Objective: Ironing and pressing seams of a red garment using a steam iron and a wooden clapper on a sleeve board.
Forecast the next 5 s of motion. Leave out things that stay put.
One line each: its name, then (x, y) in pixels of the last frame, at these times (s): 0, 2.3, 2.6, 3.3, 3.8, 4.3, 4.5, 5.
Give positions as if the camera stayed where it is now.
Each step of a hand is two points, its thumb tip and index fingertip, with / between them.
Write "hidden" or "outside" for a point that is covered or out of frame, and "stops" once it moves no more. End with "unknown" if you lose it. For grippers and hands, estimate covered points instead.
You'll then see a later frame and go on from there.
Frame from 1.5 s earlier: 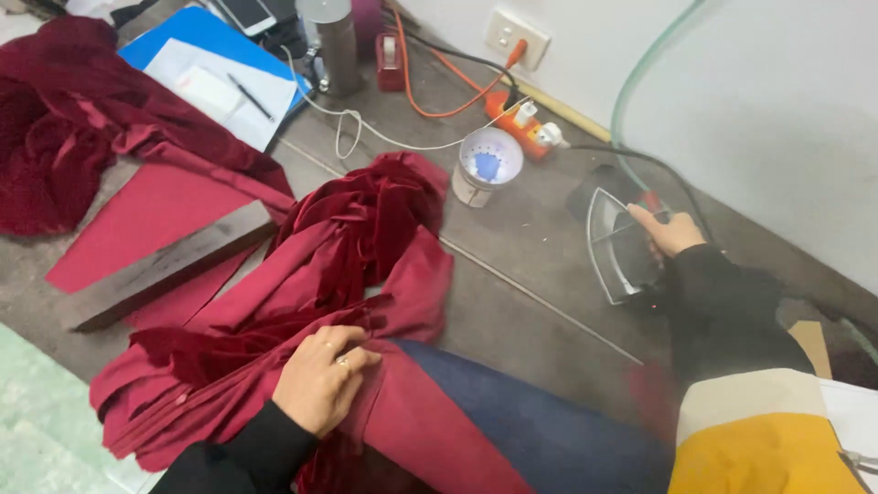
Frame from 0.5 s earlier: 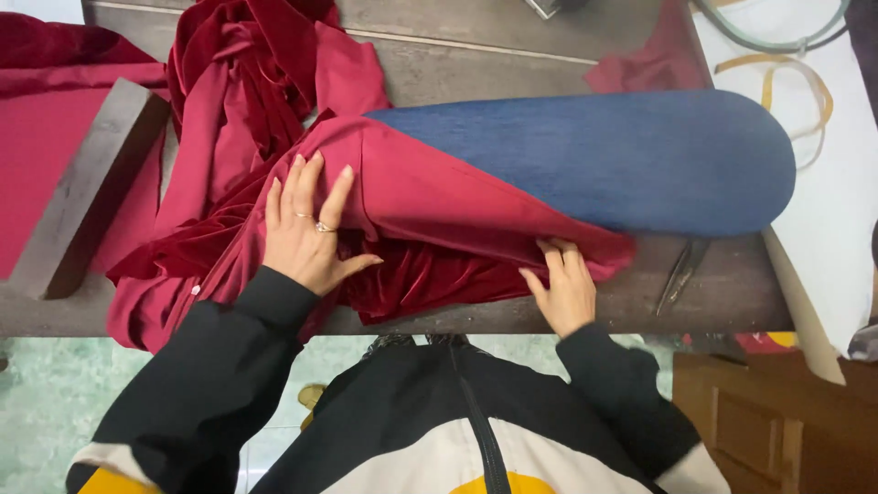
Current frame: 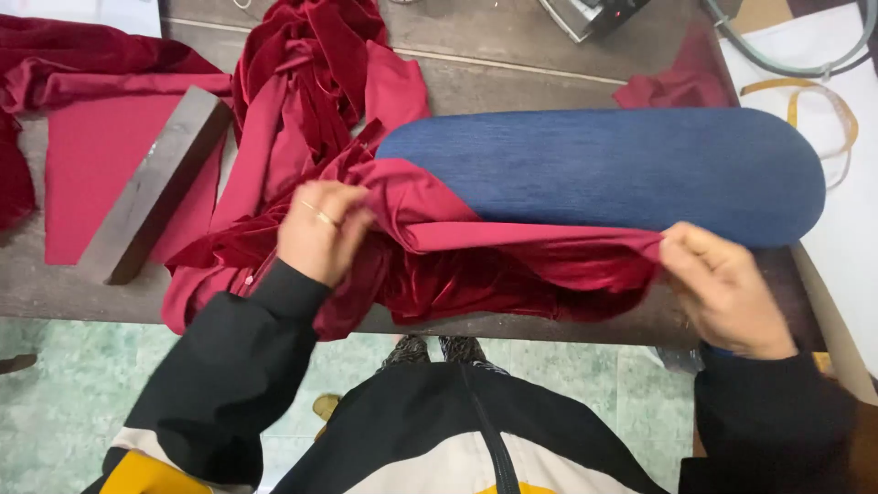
red velvet garment: (370, 206) hidden (485, 88) (502, 130) (493, 167) (496, 157) (465, 161) (457, 174)

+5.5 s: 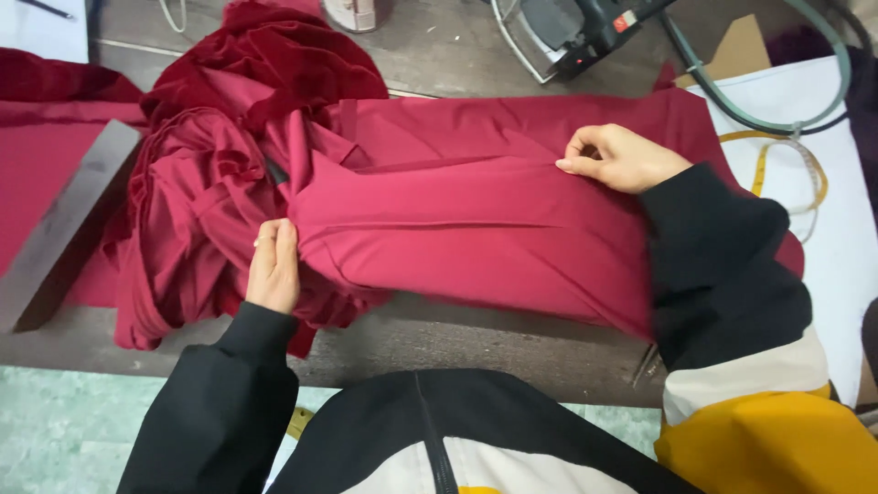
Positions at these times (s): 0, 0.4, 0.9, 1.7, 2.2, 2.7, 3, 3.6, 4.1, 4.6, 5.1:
red velvet garment: (412, 206) (411, 198) (407, 193) (415, 191) (424, 195) (426, 194) (427, 186) (423, 191) (425, 194) (418, 194) (418, 202)
left hand: (286, 227)/(296, 229) (286, 240)/(275, 221) (298, 242)/(295, 235) (547, 272)/(565, 256) (564, 319)/(583, 308) (589, 274)/(602, 206) (591, 293)/(607, 207) (595, 297)/(613, 215) (575, 336)/(609, 275) (571, 319)/(575, 299) (297, 178)/(307, 169)
right hand: (563, 165)/(569, 169) (685, 181)/(680, 172) (728, 174)/(729, 174) (603, 178)/(603, 171) (555, 218)/(547, 174) (647, 231)/(677, 190) (669, 286)/(699, 281) (642, 232)/(634, 195) (624, 222)/(628, 174) (562, 224)/(562, 176) (560, 232)/(567, 179)

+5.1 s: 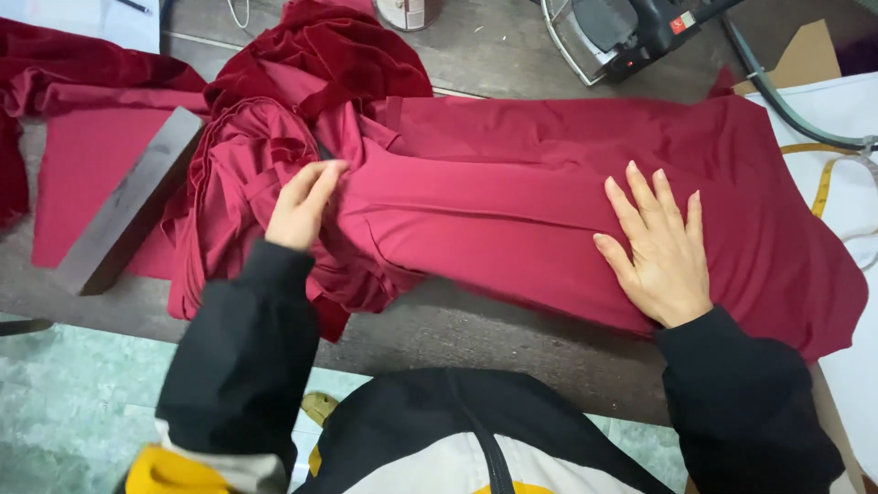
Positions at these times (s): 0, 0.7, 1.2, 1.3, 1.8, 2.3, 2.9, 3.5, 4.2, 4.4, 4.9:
steam iron: (620, 33) (620, 33) (620, 33) (620, 33) (620, 33) (620, 33) (620, 33) (620, 33) (620, 33) (620, 33) outside
left hand: (338, 169)/(348, 161) (376, 146)/(367, 156) (338, 223)/(347, 225) (337, 215)/(344, 230) (361, 145)/(372, 172) (372, 141)/(360, 150) (369, 160)/(361, 161) (606, 270)/(622, 221) (665, 323)/(693, 264) (661, 328)/(693, 266) (668, 297)/(700, 273)
right hand: (596, 238)/(607, 184) (598, 238)/(610, 183) (598, 239)/(609, 183) (598, 237)/(611, 181) (598, 237)/(611, 183) (598, 238)/(612, 183) (592, 240)/(605, 183) (641, 242)/(661, 188) (720, 263)/(737, 210) (792, 175)/(774, 154) outside

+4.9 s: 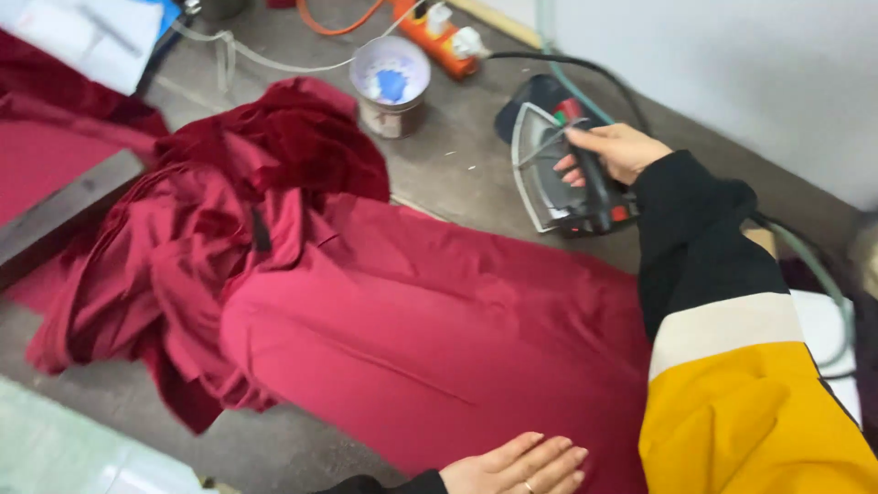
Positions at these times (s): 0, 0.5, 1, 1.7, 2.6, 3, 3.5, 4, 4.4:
red velvet garment: (357, 309) (348, 314) (340, 313) (343, 307) (311, 336) (279, 318) (246, 304) (264, 298) (257, 310)
steam iron: (571, 167) (623, 237) (637, 452) (575, 468) (543, 481) (458, 428) (359, 375) (298, 356) (310, 378)
left hand: (547, 489)/(583, 473) outside/(581, 475) outside outside (279, 334)/(313, 291) (241, 317)/(290, 267) (239, 319)/(284, 260) (262, 355)/(247, 323) (271, 354)/(260, 350)
right hand: (567, 133)/(563, 150) (639, 163)/(636, 198) (695, 470)/(678, 410) (594, 475)/(631, 488) (561, 485)/(582, 482) (477, 432)/(496, 430) (381, 373)/(415, 389) (323, 347)/(382, 370) (337, 346)/(395, 370)

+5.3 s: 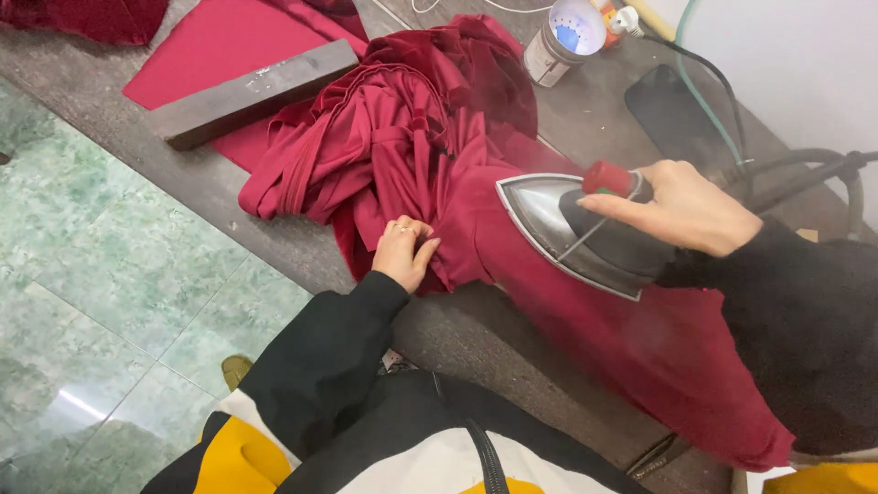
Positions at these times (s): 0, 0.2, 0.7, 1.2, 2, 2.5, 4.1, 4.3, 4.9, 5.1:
red velvet garment: (473, 213) (471, 210) (483, 210) (466, 205) (512, 210) (512, 210) (533, 211) (535, 211) (545, 226) (542, 186)
steam iron: (590, 226) (583, 222) (613, 252) (558, 206) (675, 275) (816, 260) (707, 145) stops
dark wooden clapper block: (254, 95) (254, 95) (254, 95) (254, 95) (257, 52) (563, 230) hidden (306, 65) (296, 71) (296, 71)
left hand: (437, 240)/(428, 239) (435, 221)/(435, 206) (492, 221)/(482, 181) (480, 227)/(463, 174) (249, 94)/(242, 98) (537, 253)/(559, 208) unknown
right hand: (581, 201)/(632, 227) (575, 202)/(647, 215) (625, 244)/(634, 251) (557, 193)/(629, 194) (660, 270)/(731, 290) (804, 224)/(845, 270) (807, 418)/(801, 420) (797, 444)/(794, 463) outside/(870, 372) outside

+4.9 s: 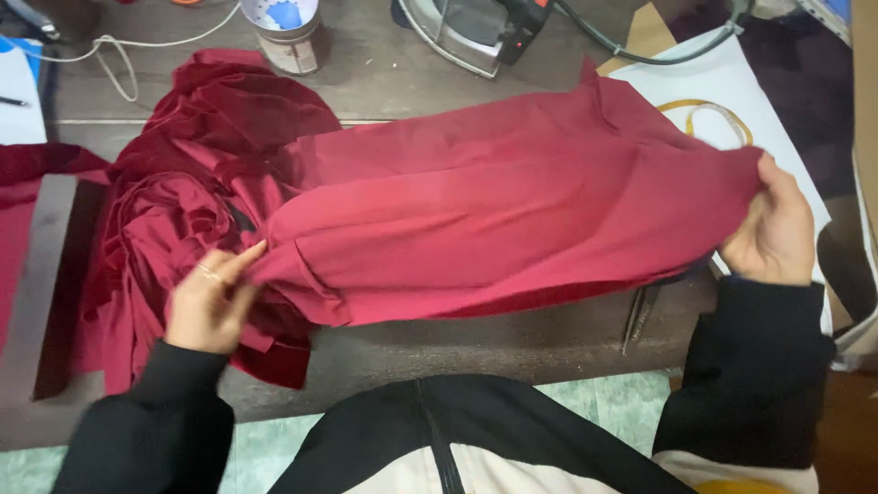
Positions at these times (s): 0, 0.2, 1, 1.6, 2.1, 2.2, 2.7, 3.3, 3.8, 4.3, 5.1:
red velvet garment: (398, 213) (353, 192) (363, 221) (375, 231) (364, 226) (366, 226) (367, 229) (373, 225) (363, 217) (344, 226) (344, 241)
steam iron: (473, 30) (473, 30) (473, 30) (473, 30) (473, 30) (473, 30) (473, 30) (473, 30) (473, 30) (460, 11) (478, 39)
left hand: (256, 282)/(263, 245) (106, 206)/(117, 182) (298, 269)/(310, 244) (216, 293)/(240, 264) (230, 215)/(241, 200) (264, 204)/(272, 195) (266, 214)/(259, 217) (355, 240)/(323, 181) (520, 303)/(515, 233) (522, 304)/(544, 291) (471, 296)/(472, 261)
right hand: (757, 156)/(735, 141) (722, 92)/(743, 115) (616, 194)/(643, 148) (673, 212)/(693, 178) (553, 184)/(551, 195) (517, 165)/(516, 159) (519, 168)/(524, 162) (516, 207)/(515, 166) (506, 195)/(503, 152) (495, 9)/outside outside/(505, 14)

